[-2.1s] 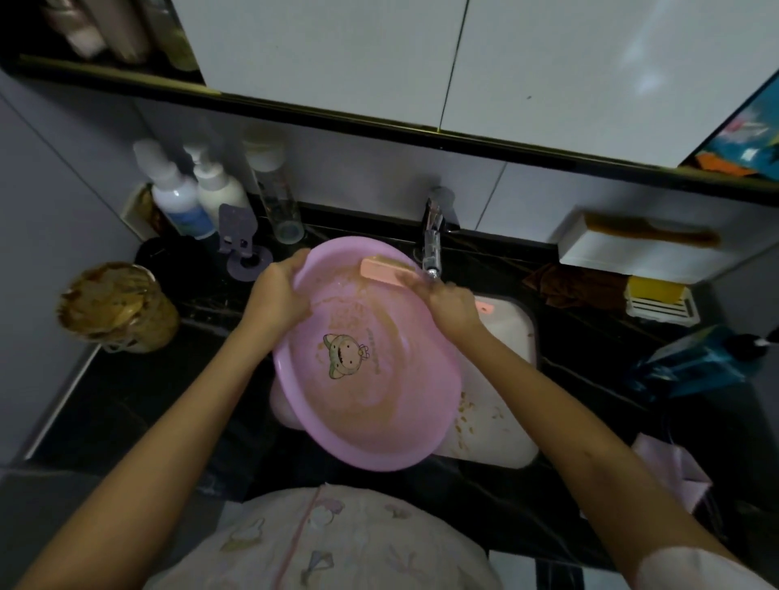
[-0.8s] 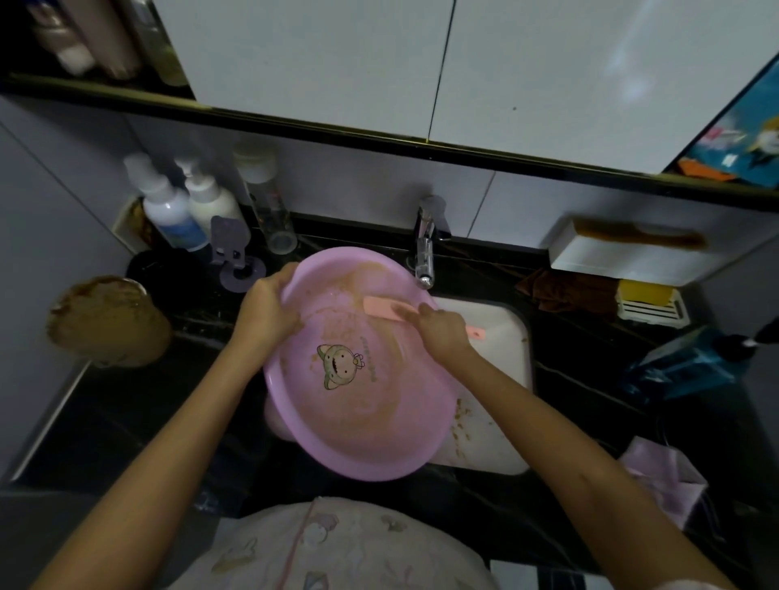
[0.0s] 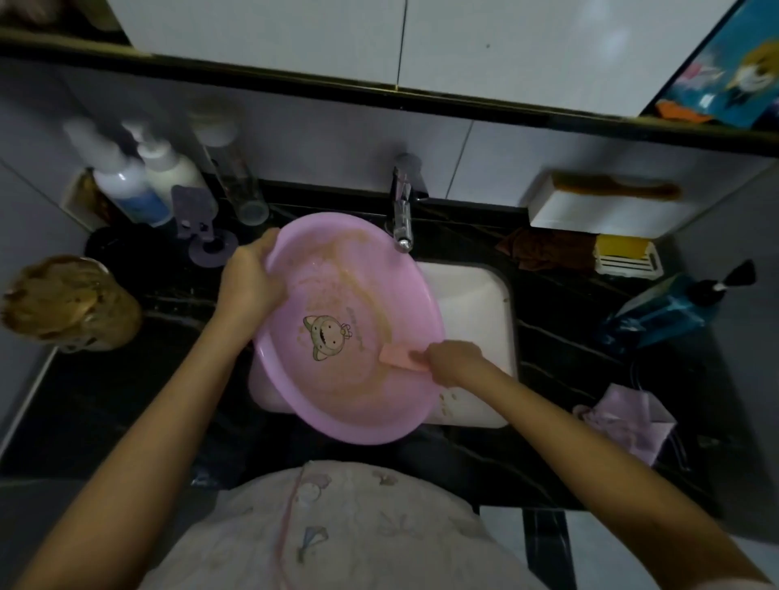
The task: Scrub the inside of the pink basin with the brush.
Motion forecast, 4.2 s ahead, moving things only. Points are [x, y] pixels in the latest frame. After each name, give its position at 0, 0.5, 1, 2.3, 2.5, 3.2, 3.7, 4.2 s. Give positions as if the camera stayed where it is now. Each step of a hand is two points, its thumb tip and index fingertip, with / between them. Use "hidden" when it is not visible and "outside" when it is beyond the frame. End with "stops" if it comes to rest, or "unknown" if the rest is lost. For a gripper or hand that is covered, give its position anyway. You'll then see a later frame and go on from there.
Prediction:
peach long-handled scrub brush: [426, 362] [427, 289] [420, 365] [340, 323] [334, 364] [332, 348] [356, 379] [353, 351]
left hand: [278, 287]/[292, 234] [274, 286]/[291, 234] [275, 292]/[279, 236] [279, 298]/[287, 253] [271, 304]/[283, 256] [281, 298]/[281, 258] [274, 309]/[282, 260] [273, 309]/[280, 261]
right hand: [416, 375]/[414, 364] [421, 299]/[408, 273] [419, 362]/[418, 351] [326, 330]/[341, 290] [351, 375]/[333, 333] [329, 356]/[321, 321] [348, 368]/[357, 354] [345, 349]/[363, 333]

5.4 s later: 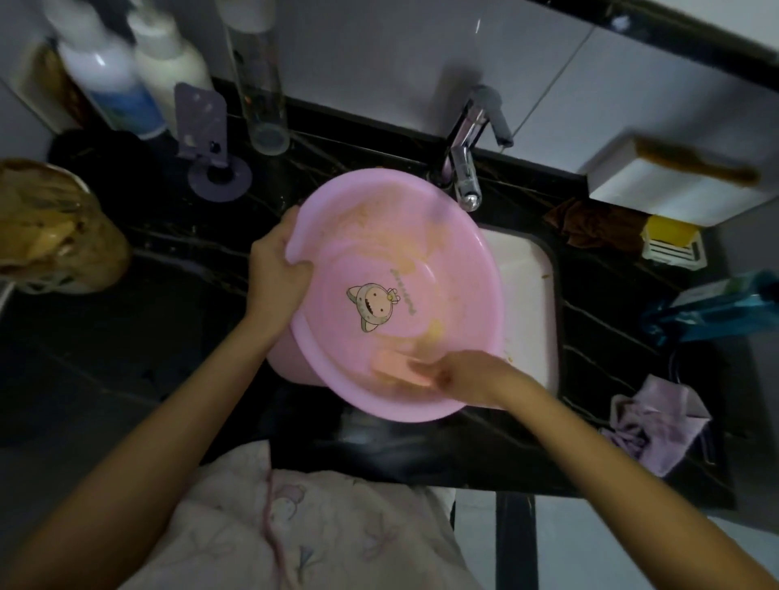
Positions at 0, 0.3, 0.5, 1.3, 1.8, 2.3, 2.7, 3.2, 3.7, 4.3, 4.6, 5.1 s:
peach long-handled scrub brush: [433, 376] [430, 389] [397, 376] [436, 357] [393, 387] [488, 364] [343, 351] [332, 290] [347, 228] [318, 249] [360, 195] [329, 221]
left hand: [304, 264]/[318, 212] [311, 264]/[320, 208] [309, 265]/[316, 209] [305, 265]/[305, 206] [309, 268]/[317, 205] [301, 272]/[315, 218] [301, 265]/[317, 225] [288, 236]/[314, 239] [300, 243]/[319, 213] [296, 249]/[309, 215] [300, 248]/[311, 214] [296, 238]/[310, 213]
right hand: [425, 363]/[422, 360] [421, 381]/[421, 375] [393, 366]/[395, 355] [438, 347]/[439, 321] [370, 363]/[352, 353] [480, 362]/[467, 330] [335, 338]/[330, 353] [334, 294]/[317, 290] [351, 227]/[335, 229] [331, 241]/[322, 236] [365, 204]/[347, 192] [331, 226]/[319, 218]

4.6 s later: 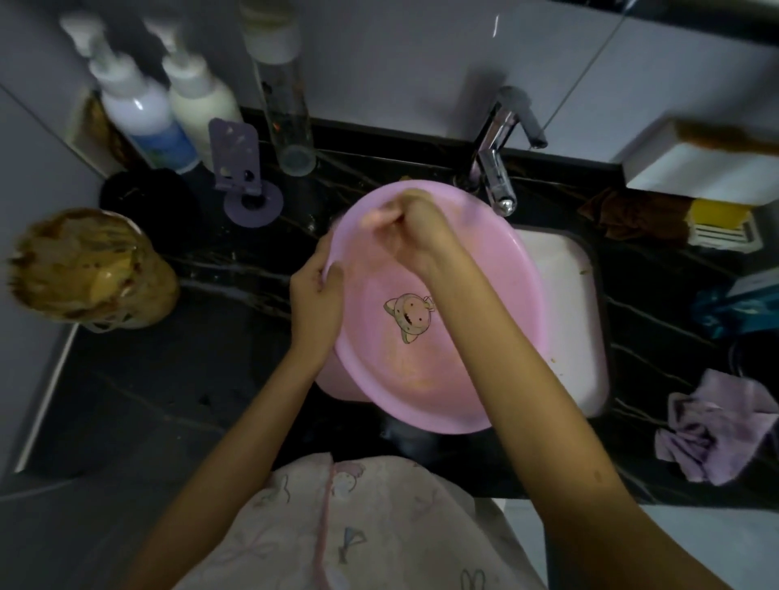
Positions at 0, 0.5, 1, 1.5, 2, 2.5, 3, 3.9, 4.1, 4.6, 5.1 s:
pink plastic basin: [436, 307] [430, 305] [423, 306] [421, 306] [416, 307] [419, 307] [413, 306] [407, 303] stops
peach long-handled scrub brush: [394, 210] [365, 238] [418, 305] [379, 259] [405, 228] [439, 233] [492, 264] [533, 361] [556, 320] [563, 368] [460, 430]
left hand: [338, 267]/[346, 232] [334, 257]/[346, 232] [324, 265]/[332, 228] [322, 282]/[327, 261] [319, 284]/[320, 261] [323, 283]/[323, 259] [317, 288]/[317, 266] [313, 287]/[315, 266] [313, 287]/[314, 268] [314, 289]/[315, 270] [314, 292]/[317, 275]
right hand: [399, 218]/[382, 209] [367, 243]/[355, 236] [403, 288]/[385, 272] [376, 261]/[382, 217] [403, 237]/[403, 192] [434, 244]/[452, 201] [489, 273]/[490, 222] [533, 366]/[528, 314] [548, 327]/[524, 283] [560, 374]/[528, 342] [467, 433]/[450, 396]

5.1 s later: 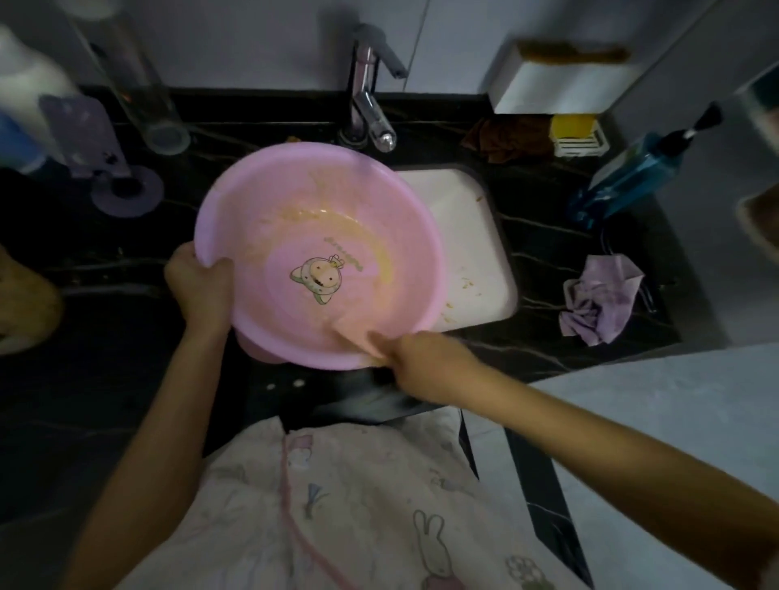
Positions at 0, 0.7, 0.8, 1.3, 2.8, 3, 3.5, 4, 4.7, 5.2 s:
peach long-handled scrub brush: [396, 355] [370, 363] [342, 367] [295, 349] [317, 181] [356, 219] [329, 305] [279, 294] [273, 299] [327, 342]
left hand: [221, 267]/[220, 250] [207, 249]/[223, 250] [209, 247]/[226, 246] [204, 244]/[222, 241] [244, 286]/[221, 252] [239, 280]/[222, 256] [186, 230]/[212, 232] [187, 226]/[214, 238] [186, 225]/[220, 244] [182, 232]/[216, 246]
right hand: [401, 355]/[380, 330] [343, 354]/[339, 348] [328, 354]/[317, 334] [286, 351]/[277, 313] [310, 186]/[306, 141] [345, 212]/[342, 175] [328, 306]/[299, 280] [260, 280]/[241, 279] [248, 278]/[242, 291] [295, 334]/[300, 355]

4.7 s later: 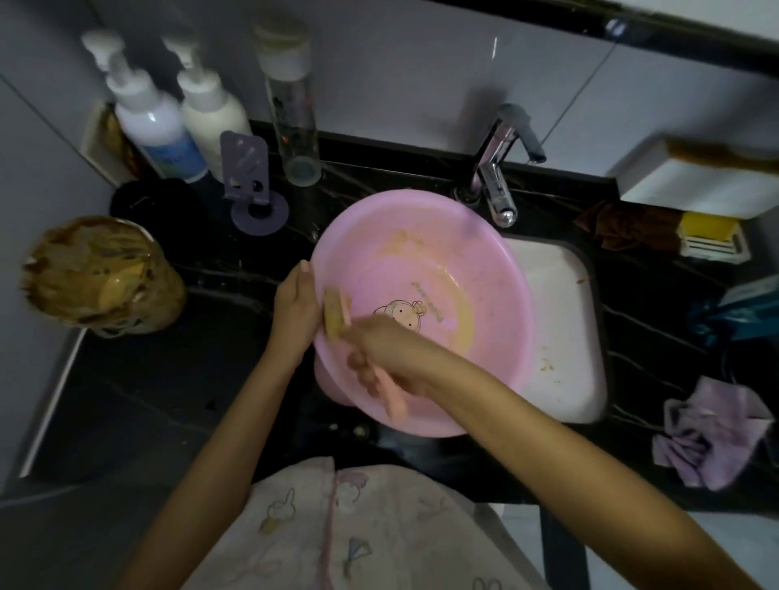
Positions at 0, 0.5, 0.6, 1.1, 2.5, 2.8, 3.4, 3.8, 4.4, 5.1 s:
pink plastic basin: [421, 313] [417, 308] [422, 310] [425, 311] [405, 309] [398, 309] [391, 303] [387, 310] [399, 315] [406, 317]
peach long-handled scrub brush: [364, 352] [401, 405] [366, 348] [371, 336] [492, 322] [488, 275] [478, 334] [421, 416] [382, 325] [364, 355]
left hand: [304, 260]/[327, 283] [299, 267]/[323, 285] [305, 266]/[328, 285] [349, 275]/[337, 274] [320, 246]/[334, 229] [332, 207]/[347, 202] [315, 214]/[320, 208] [309, 232]/[316, 220] [334, 195]/[326, 219] [335, 203]/[330, 227]
right hand: [345, 325]/[338, 338] [374, 389]/[371, 409] [351, 333]/[348, 353] [359, 326]/[359, 344] [494, 327]/[473, 324] [464, 276]/[454, 256] [463, 331]/[454, 315] [391, 410]/[390, 412] [372, 321]/[390, 296] [358, 343]/[356, 335]

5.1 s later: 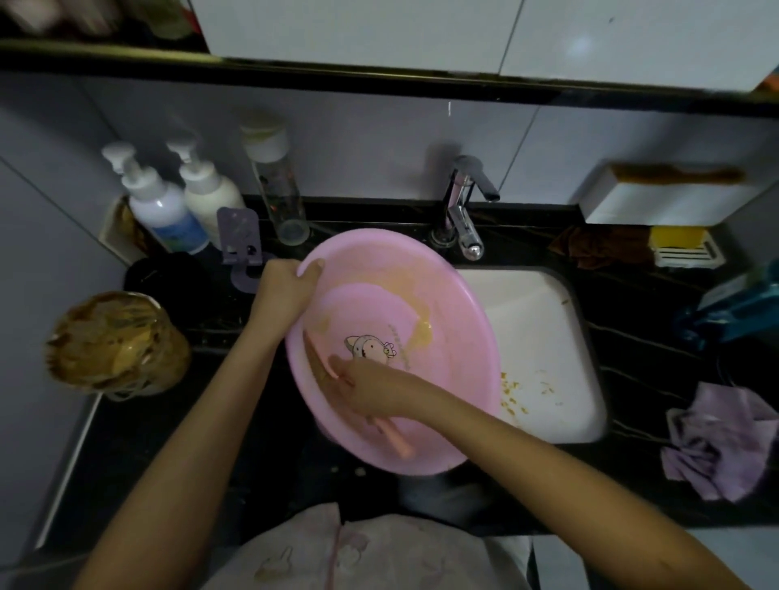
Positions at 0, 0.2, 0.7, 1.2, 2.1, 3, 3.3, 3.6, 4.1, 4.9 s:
pink plastic basin: [393, 352] [392, 350] [390, 349] [377, 348] [373, 344] [381, 345] [374, 345] [376, 346] [372, 348] [365, 349]
peach long-handled scrub brush: [358, 393] [411, 346] [401, 395] [412, 286] [475, 384] [348, 377] [426, 423] [359, 347] [426, 363] [444, 305]
left hand: [318, 257]/[316, 278] [315, 259]/[311, 286] [316, 258]/[316, 278] [305, 256]/[303, 282] [313, 242]/[300, 255] [305, 261]/[306, 275] [299, 259]/[302, 272] [301, 263]/[300, 283] [304, 262]/[299, 288] [301, 252]/[301, 262]
right hand: [351, 381]/[349, 374] [401, 350]/[402, 312] [400, 382]/[407, 361] [414, 293]/[382, 277] [451, 386]/[441, 385] [357, 385]/[328, 351] [412, 416]/[414, 410] [364, 368]/[349, 321] [428, 376]/[413, 346] [435, 303]/[396, 286]

